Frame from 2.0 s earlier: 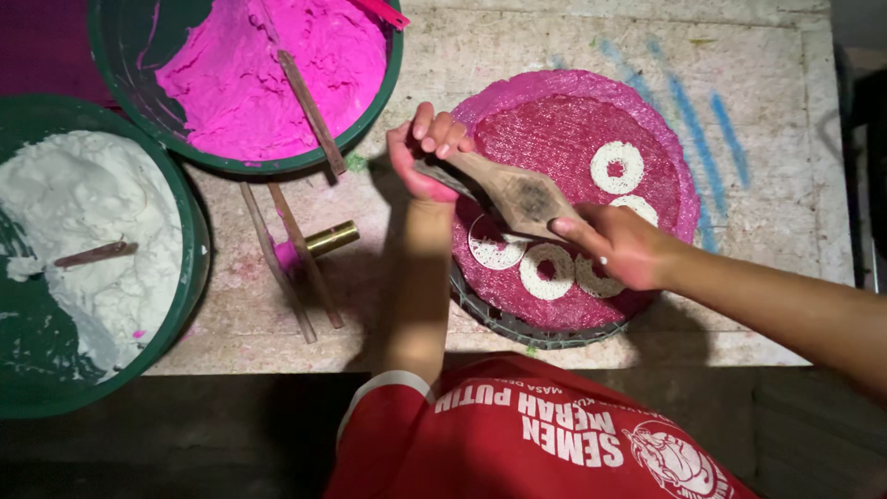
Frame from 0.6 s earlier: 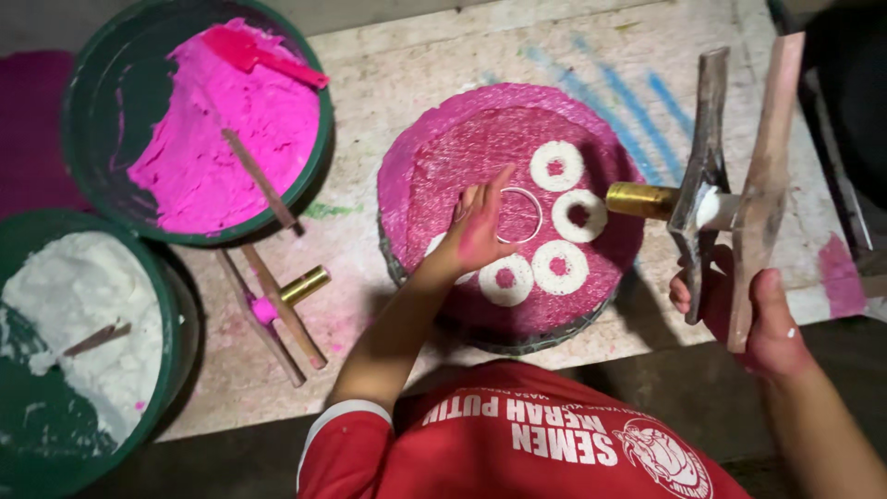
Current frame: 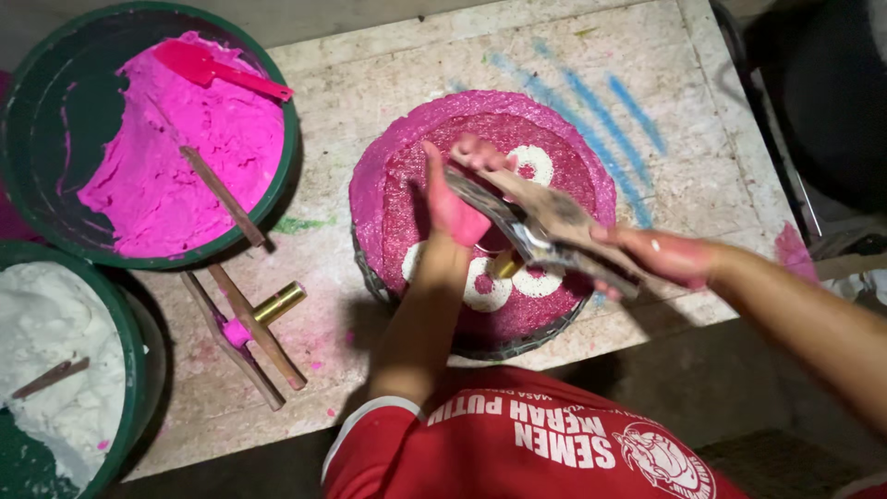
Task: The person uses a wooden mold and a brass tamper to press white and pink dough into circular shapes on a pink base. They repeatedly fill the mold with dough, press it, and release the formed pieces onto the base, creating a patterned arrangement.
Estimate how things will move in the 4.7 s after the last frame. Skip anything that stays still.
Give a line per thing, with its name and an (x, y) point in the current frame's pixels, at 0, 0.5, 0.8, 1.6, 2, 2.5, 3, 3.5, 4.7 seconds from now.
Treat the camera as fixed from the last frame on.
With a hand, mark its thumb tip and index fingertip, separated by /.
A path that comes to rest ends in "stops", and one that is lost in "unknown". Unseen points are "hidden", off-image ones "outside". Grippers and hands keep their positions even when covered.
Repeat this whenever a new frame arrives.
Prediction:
wooden press handle with white plunger: (557, 218) (514, 201) (504, 185) (637, 157) (695, 183) (573, 313) outside outside outside
wooden mold with brass barrel and white dough: (531, 244) (498, 229) (494, 209) (605, 176) (651, 195) (528, 282) outside outside outside
thin white guide ring: (492, 236) (492, 236) (492, 236) (497, 223) (496, 224) (411, 186) stops
left hand: (417, 142)/(460, 159) (394, 155)/(424, 172) (388, 133)/(418, 155) (506, 238)/(466, 172) (507, 255)/(468, 184) (573, 334)/(560, 276) outside outside (11, 427)/outside
right hand: (597, 232)/(589, 275) (545, 208)/(558, 236) (536, 197)/(556, 210) (689, 184)/(663, 216) (739, 231)/(679, 251) (639, 343)/(631, 294) outside outside/(121, 498) outside

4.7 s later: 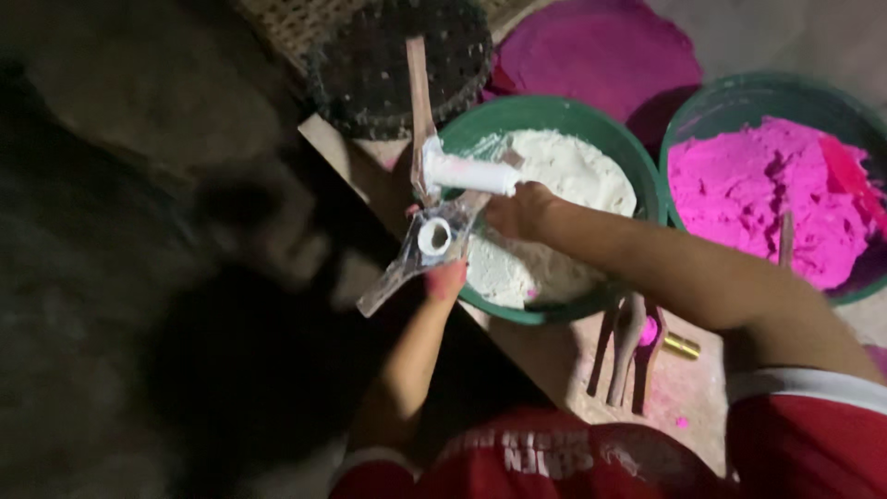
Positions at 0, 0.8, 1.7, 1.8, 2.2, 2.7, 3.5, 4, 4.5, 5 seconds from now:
wooden press handle with white plunger: (437, 166) (615, 217) (755, 256) (751, 276) (771, 206) (725, 187) outside outside outside outside
wooden mold with brass barrel and white dough: (434, 238) (558, 266) (668, 296) (665, 310) (694, 281) (670, 270) (745, 428) outside outside outside
wooden spatula with white dough: hidden (699, 289) (706, 312) (715, 330) (756, 330) (700, 329) (568, 290) stops
left hand: (464, 237)/(444, 215) (585, 274)/(572, 225) (696, 320)/(702, 275) (693, 314)/(700, 281) (721, 282)/(708, 232) (685, 260)/(661, 190) outside/(819, 435) outside outside (737, 428)/(742, 405)
right hand: (495, 229)/(497, 220) (765, 313)/(729, 292) (790, 382)/(780, 368) (785, 389)/(781, 381) (801, 405)/(813, 347) (746, 397)/(751, 357) outside outside outside outside

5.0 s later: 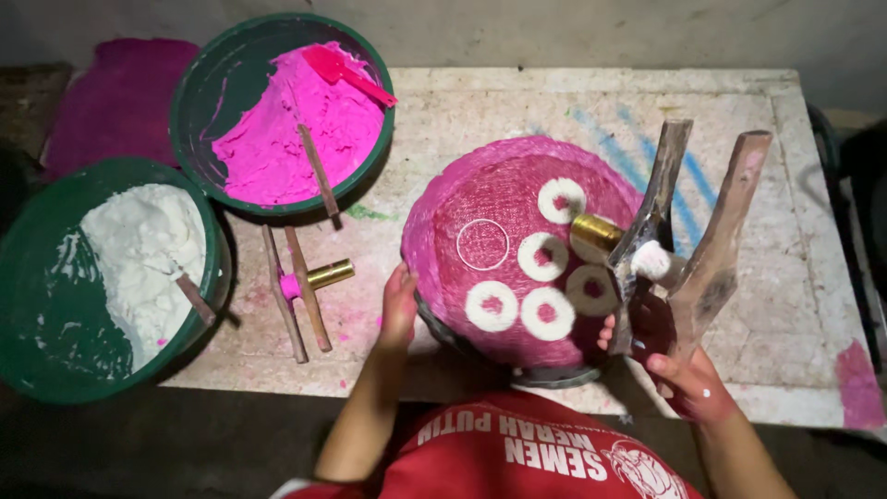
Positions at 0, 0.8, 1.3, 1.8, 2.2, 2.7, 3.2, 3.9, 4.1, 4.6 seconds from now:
wooden press handle with white plunger: (703, 284) (655, 283) (532, 254) (484, 233) (502, 232) (484, 247) (649, 258) (693, 281) (629, 251) (496, 191)
wooden mold with brass barrel and white dough: (635, 254) (593, 250) (489, 283) (463, 261) (483, 255) (464, 272) (594, 261) (629, 267) (575, 252) (478, 215)
thin white guide ring: (482, 244) (472, 266) (466, 269) (466, 269) (466, 269) (466, 269) (476, 267) (492, 223) (479, 217) (479, 217)
left hand: (414, 267)/(413, 247) (471, 306)/(467, 268) (406, 189)/(434, 174) (387, 184)/(398, 182) (414, 180)/(428, 181) (399, 185)/(409, 190) (475, 304)/(480, 227) (498, 252)/(489, 177) (499, 201)/(499, 155) (393, 138)/(416, 153)
right hand: (656, 362)/(627, 299) (605, 347)/(591, 297) (576, 283)/(552, 319) (510, 247)/(530, 280) (524, 246)/(545, 273) (508, 264)/(519, 284) (680, 300)/(625, 329) (716, 329)/(634, 332) (641, 282)/(606, 315) (514, 198)/(538, 229)

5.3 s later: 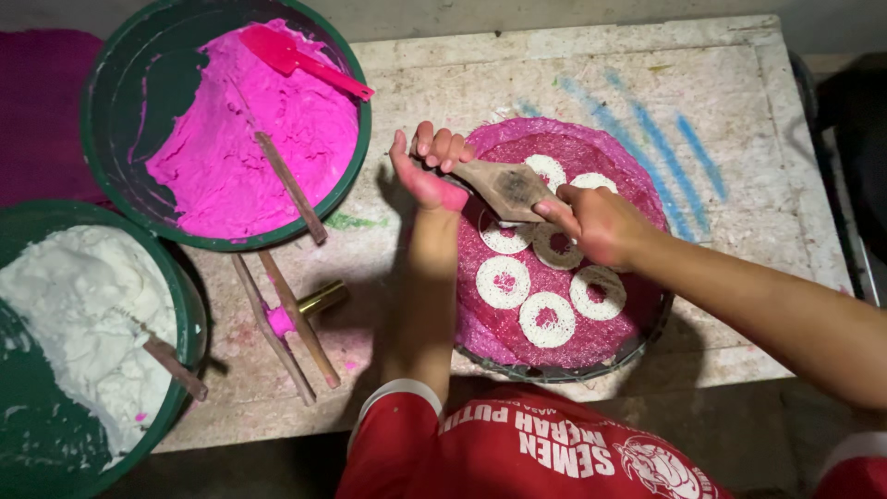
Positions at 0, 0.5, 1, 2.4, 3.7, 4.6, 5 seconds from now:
wooden press handle with white plunger: (513, 187) (596, 192) (758, 238) (813, 252) (829, 271) (598, 397) outside
wooden mold with brass barrel and white dough: (499, 212) (572, 219) (709, 232) (766, 246) (782, 268) (548, 357) outside
thin white guide ring: (506, 229) (506, 229) (510, 229) (483, 220) (489, 178) (473, 169) (473, 169)
left hand: (398, 130)/(422, 153) (473, 167)/(489, 153) (523, 255)/(493, 179) (494, 243)/(454, 173) (464, 170)/(461, 164) (609, 434)/(617, 396) outside/(279, 477)
right hand: (539, 202)/(561, 214) (642, 209)/(639, 234) (785, 279)/(707, 282) (829, 303)/(743, 293) (835, 326)/(762, 306) (658, 433)/(672, 385) outside

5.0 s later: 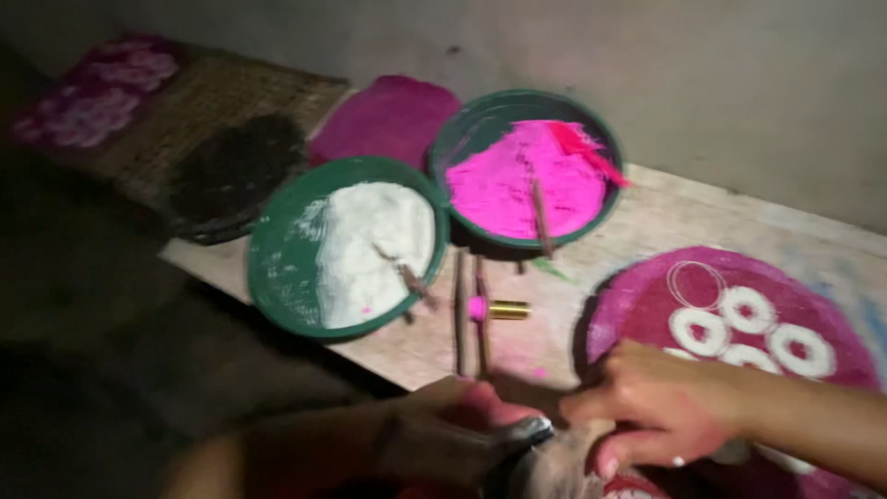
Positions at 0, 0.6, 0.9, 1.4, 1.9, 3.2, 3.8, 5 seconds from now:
wooden press handle with white plunger: (565, 464) (393, 284) (301, 203) (289, 217) (290, 208) (381, 211) (284, 167) (582, 325)
wooden mold with brass barrel and white dough: (516, 441) (267, 334) (284, 282) (291, 278) (291, 269) (343, 265) (287, 233) (518, 320)
wooden spatula with white dough: (412, 281) (412, 258) (412, 246) (373, 234) (405, 269) (377, 265) (380, 246) (345, 278)
left hand: (488, 399)/(500, 370) (244, 361)/(308, 344) (316, 286)/(320, 277) (320, 268)/(287, 254) (314, 263)/(281, 249) (362, 270)/(349, 239) (318, 232)/(282, 200) (536, 349)/(554, 321)
right hand: (601, 478)/(607, 430) (439, 241)/(432, 223) (403, 237)/(400, 202) (416, 224)/(411, 228) (425, 278)/(425, 272) (424, 274)/(417, 265) (397, 259)/(387, 246) (603, 347)/(596, 319)

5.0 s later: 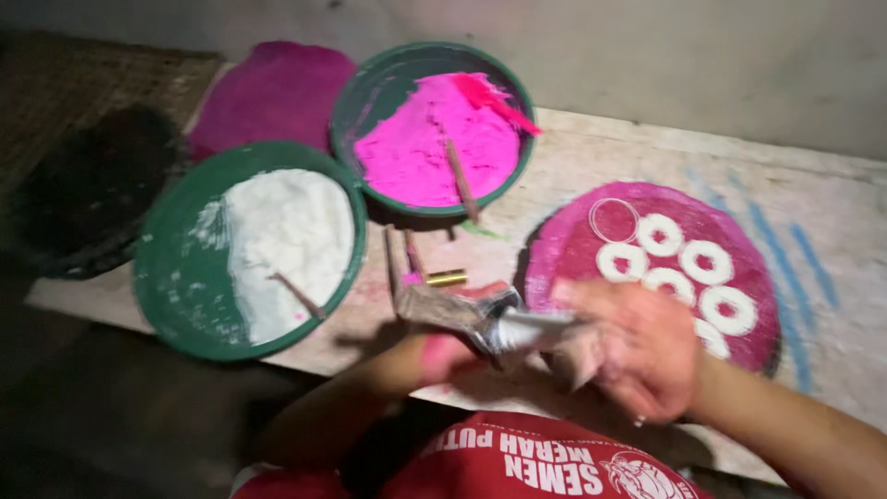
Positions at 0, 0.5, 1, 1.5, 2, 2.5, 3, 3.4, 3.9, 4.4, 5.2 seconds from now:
wooden press handle with white plunger: (575, 347) (698, 369) (838, 365) (817, 338) (656, 303) (605, 252) (608, 248) (587, 257) (701, 238) (802, 269) (806, 356)
wooden mold with brass barrel and white dough: (492, 326) (639, 375) (770, 330) (750, 302) (608, 317) (582, 271) (588, 266) (569, 273) (660, 239) (753, 256) (839, 377)
thin white guide ring: (614, 220) (614, 220) (614, 220) (614, 220) (614, 220) (614, 220) (614, 220) (614, 220) (614, 220) (579, 281) (494, 367)
round tray with pink mesh liner: (654, 291) (654, 291) (626, 318) (640, 315) (654, 290) stops
left hand: (514, 353)/(528, 321) (637, 392)/(662, 365) (539, 252)/(547, 247) (547, 345)/(522, 306) (540, 199)/(604, 191) (506, 188)/(524, 197) (526, 188)/(536, 199) (507, 188)/(519, 201) (586, 266)/(575, 224) (580, 316)/(567, 244) (432, 290)/(386, 264)
right hand: (596, 363)/(593, 344) (759, 442)/(668, 420) (778, 427)/(736, 386) (748, 387)/(709, 350) (681, 337)/(641, 373) (636, 264)/(633, 311) (638, 265)/(647, 288) (618, 273)/(622, 303) (740, 268)/(714, 290) (834, 305)/(751, 298) (794, 398)/(844, 420)

